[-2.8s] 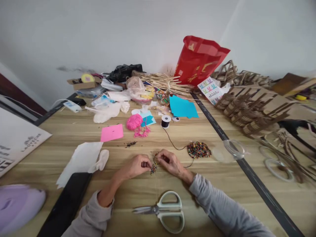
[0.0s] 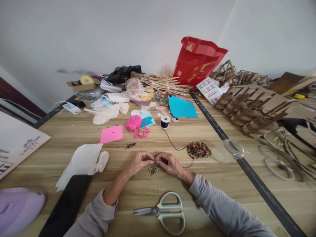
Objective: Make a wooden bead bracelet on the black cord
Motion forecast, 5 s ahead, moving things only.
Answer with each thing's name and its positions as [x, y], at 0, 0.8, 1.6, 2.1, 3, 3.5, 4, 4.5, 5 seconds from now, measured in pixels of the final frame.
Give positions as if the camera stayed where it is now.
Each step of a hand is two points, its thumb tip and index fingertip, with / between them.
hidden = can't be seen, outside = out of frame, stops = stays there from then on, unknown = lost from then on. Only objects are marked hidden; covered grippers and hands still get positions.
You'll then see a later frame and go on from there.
left hand: [155, 163]/[154, 161] [155, 163]/[153, 161] [155, 163]/[154, 162] [155, 164]/[154, 164] [154, 161]/[152, 162] [155, 161]/[153, 162] [155, 161]/[153, 162] [154, 161]/[153, 161] [147, 169]/[151, 171]
right hand: [156, 162]/[157, 164] [157, 162]/[157, 164] [155, 163]/[156, 163] [154, 165]/[155, 163] [155, 165]/[154, 161] [155, 164]/[155, 165] [156, 162]/[155, 162] [158, 157]/[158, 157] [158, 158]/[156, 157]

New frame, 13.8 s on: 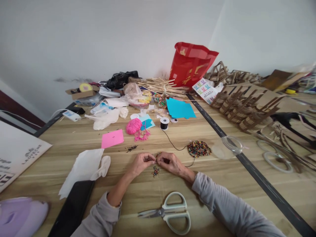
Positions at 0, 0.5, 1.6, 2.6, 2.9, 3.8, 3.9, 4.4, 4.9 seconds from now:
small wooden bead: hidden hidden hidden hidden hidden hidden hidden [155, 172] [154, 165]
left hand: [156, 163]/[155, 162] [156, 163]/[156, 162] [156, 161]/[155, 162] [156, 161]/[154, 162] [156, 162]/[155, 163] [154, 172]/[155, 174] [153, 172]/[156, 175] [152, 172]/[156, 175] [154, 166]/[155, 166]

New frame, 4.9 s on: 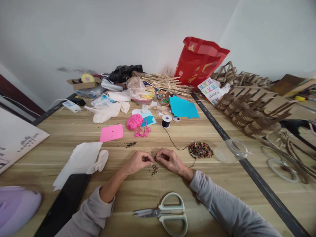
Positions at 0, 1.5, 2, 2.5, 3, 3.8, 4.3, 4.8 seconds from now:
small wooden bead: [153, 163] [153, 155] [154, 157] stops
left hand: [153, 164]/[154, 165] [154, 158]/[153, 157] [154, 160]/[153, 158] stops

